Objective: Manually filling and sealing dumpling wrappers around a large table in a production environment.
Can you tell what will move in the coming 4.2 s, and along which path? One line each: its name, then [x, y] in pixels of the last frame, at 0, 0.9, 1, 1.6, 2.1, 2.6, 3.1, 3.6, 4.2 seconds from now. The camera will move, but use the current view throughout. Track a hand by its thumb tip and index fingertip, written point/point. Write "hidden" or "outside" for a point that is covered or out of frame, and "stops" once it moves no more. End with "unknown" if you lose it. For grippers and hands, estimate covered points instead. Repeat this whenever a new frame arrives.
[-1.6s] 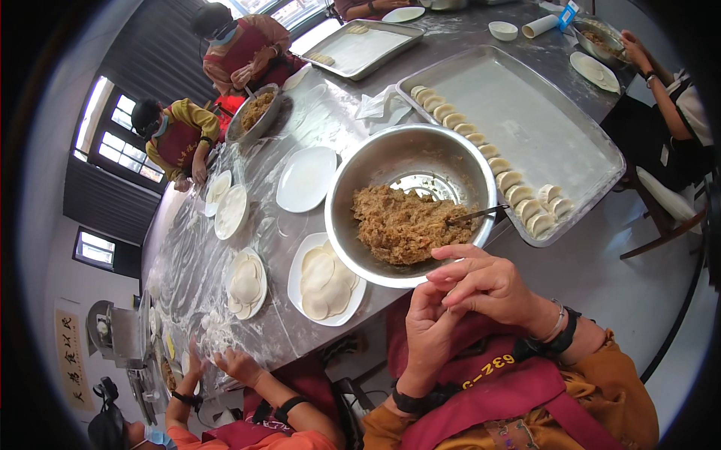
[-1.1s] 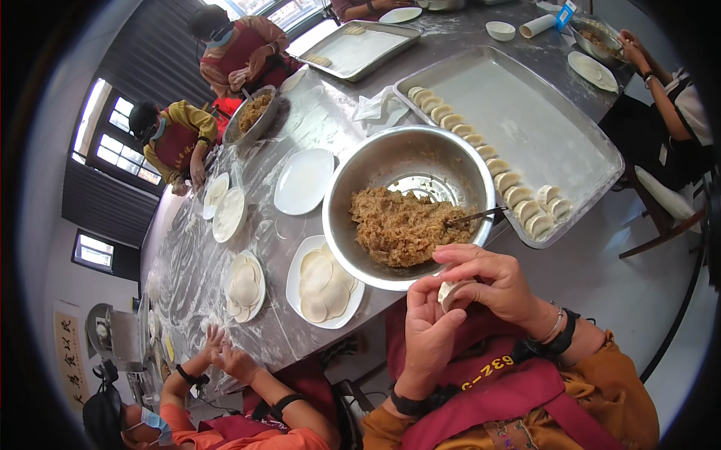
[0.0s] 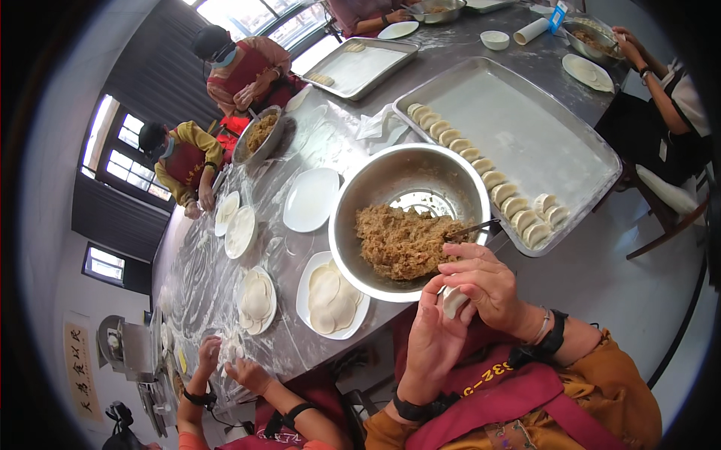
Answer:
pleated white dumpling: [453, 300] [452, 312] [454, 310] [471, 301] [518, 240] [533, 188] [530, 192] [528, 193] [533, 190]
left hand: [422, 303]/[445, 274] [428, 301]/[465, 280] [431, 298]/[469, 280] [435, 294]/[473, 274] [395, 298]/[438, 257] [330, 306]/[348, 283] [334, 310]/[347, 290] [328, 314]/[341, 296] [304, 324]/[314, 307]
right hand: [458, 289]/[449, 278] [461, 312]/[452, 307] [461, 315]/[453, 311] [470, 313]/[453, 295] [509, 244]/[502, 221] [532, 189]/[528, 186] [533, 195]/[529, 191] [532, 195]/[527, 189] [552, 201]/[549, 196]

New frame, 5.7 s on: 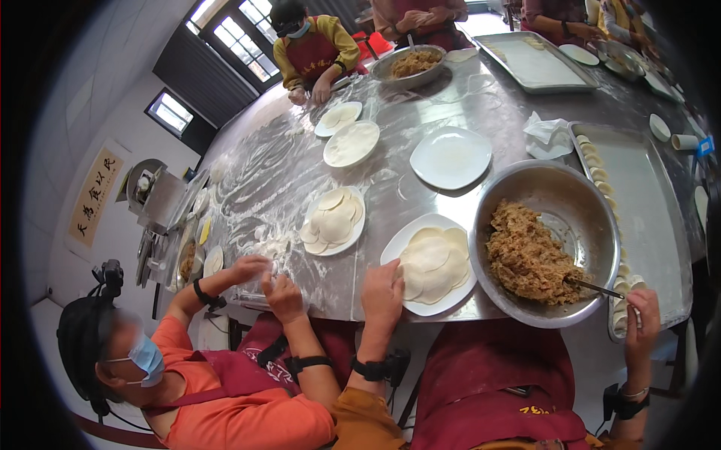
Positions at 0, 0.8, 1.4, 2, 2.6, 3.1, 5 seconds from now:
white dumpling wrapper: [426, 261] [426, 261] [369, 254] [418, 272] [547, 291] [538, 277] [431, 288]
flat metal filling spatula: [597, 289] [597, 289] [589, 288] [585, 288] [608, 299] [608, 299] [600, 281]
left hand: [402, 281]/[399, 263] [393, 267]/[389, 264] [368, 258]/[365, 248] [421, 274]/[407, 259] [542, 297]/[549, 265] [499, 280]/[526, 266] [414, 290]/[425, 272]
right hand: [633, 305]/[632, 299] [605, 342]/[611, 333] [595, 300]/[601, 276] [596, 296]/[596, 289] [562, 300]/[557, 282] [536, 299]/[544, 287] [605, 285]/[607, 279]

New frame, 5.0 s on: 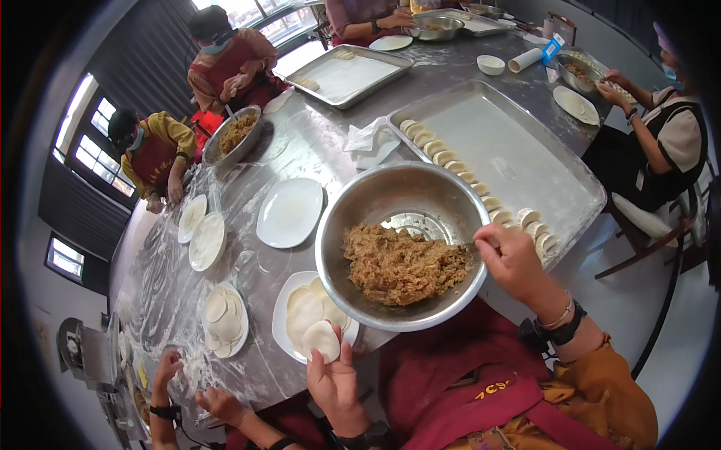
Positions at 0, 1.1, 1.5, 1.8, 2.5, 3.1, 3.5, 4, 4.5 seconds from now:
white dumpling wrapper: [321, 341] [353, 322] [379, 287] [379, 284] [389, 303] [393, 311] [401, 316] [396, 319] [342, 333]
flat metal filling spatula: [472, 246] [461, 244] [422, 254] [409, 295] [429, 275] [440, 275] [441, 288] [436, 271] [469, 262]
left hand: [310, 349]/[313, 328] [327, 337]/[332, 308] [338, 300]/[369, 270] [332, 300]/[372, 266] [342, 318]/[378, 283] [342, 323]/[384, 289] [348, 325]/[394, 293] [342, 327]/[387, 298] [300, 353]/[324, 318]
right hand: [481, 246]/[480, 239] [466, 241]/[460, 239] [465, 261]/[453, 253] [448, 326]/[435, 321] [464, 247]/[453, 251] [476, 245]/[464, 251] [469, 256]/[459, 259] [462, 237]/[454, 243] [489, 252]/[481, 251]

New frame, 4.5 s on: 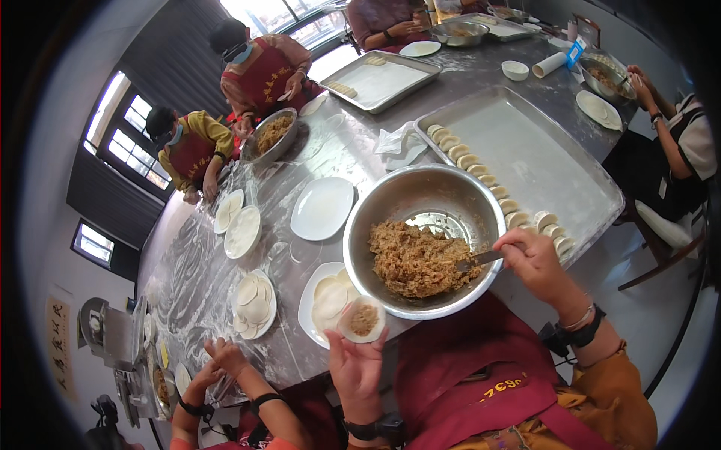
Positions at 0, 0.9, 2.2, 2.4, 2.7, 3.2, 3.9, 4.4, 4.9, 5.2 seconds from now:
white dumpling wrapper: [362, 319] [449, 313] [438, 328] [441, 323] [433, 322] [437, 321] stops
left hand: [321, 334]/[347, 305] [438, 318]/[449, 292] [457, 335]/[449, 305] [451, 334]/[445, 306] [438, 331]/[427, 303] [437, 329]/[432, 307] [447, 331]/[440, 304] [450, 330]/[437, 299] [446, 329]/[435, 306] [442, 327]/[437, 303]
right hand: [501, 251]/[494, 249] [463, 322]/[465, 318] [450, 321]/[451, 314] [451, 318]/[451, 306] [458, 311]/[455, 299] [453, 322]/[455, 307] [456, 323]/[463, 315] [457, 321]/[462, 309] [460, 317]/[460, 305] [460, 324]/[464, 316]

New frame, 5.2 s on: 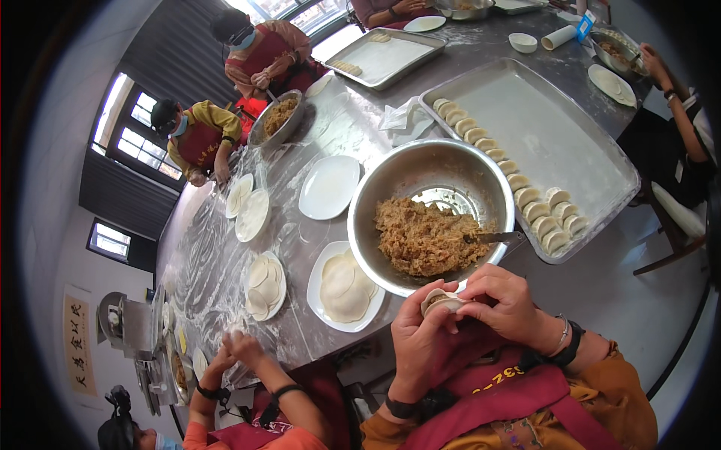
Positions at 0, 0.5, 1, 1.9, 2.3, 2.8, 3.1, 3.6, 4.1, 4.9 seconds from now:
white dumpling wrapper: [442, 303] [449, 308] [456, 306] [455, 300] [447, 289] [451, 294] [455, 291] [459, 294] [464, 294] [467, 316]
left hand: [446, 306]/[440, 281] [460, 316]/[448, 286] [466, 316]/[462, 291] [462, 309]/[448, 272] [449, 299]/[440, 270] [453, 300]/[440, 272] [453, 299]/[448, 272] [450, 299]/[444, 272] [464, 302]/[451, 271] [463, 309]/[434, 268]
right hand: [463, 304]/[467, 294] [466, 301]/[471, 291] [468, 301]/[473, 294] [465, 296]/[467, 286] [459, 292]/[464, 283] [461, 290]/[465, 282] [462, 292]/[467, 284] [463, 292]/[467, 284] [462, 291]/[466, 279] [457, 309]/[444, 301]

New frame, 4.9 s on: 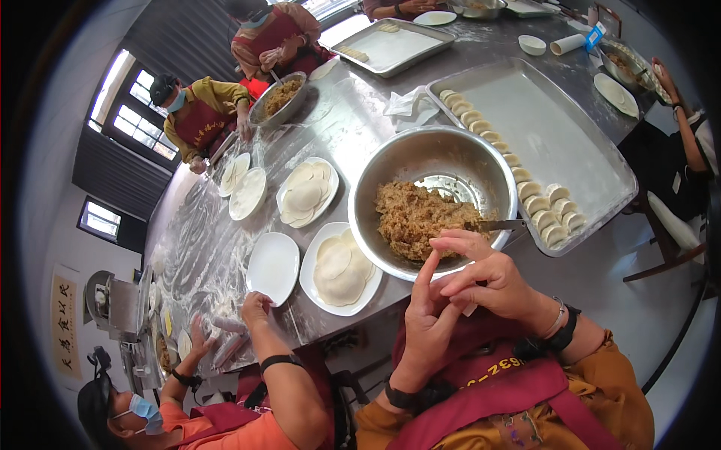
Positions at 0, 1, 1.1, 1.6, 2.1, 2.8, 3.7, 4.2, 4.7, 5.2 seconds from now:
white dumpling wrapper: [467, 305] [460, 289] [466, 283] [466, 282] [472, 280] [467, 286] [460, 290] [460, 305] [479, 291] [499, 275]
left hand: [463, 298]/[436, 255] [475, 298]/[459, 269] [475, 301]/[458, 267] [453, 297]/[457, 260] [439, 292]/[462, 261] [435, 288]/[466, 260] [436, 288]/[474, 263] [442, 280]/[482, 266] [448, 277]/[485, 268] [437, 268]/[477, 235]
right hand: [458, 297]/[446, 288] [466, 284]/[461, 279] [468, 282]/[463, 275] [472, 275]/[465, 263] [473, 279]/[467, 258] [474, 287]/[470, 259] [466, 288]/[454, 284] [468, 302]/[465, 295] [473, 305]/[467, 293] [501, 277]/[491, 253]

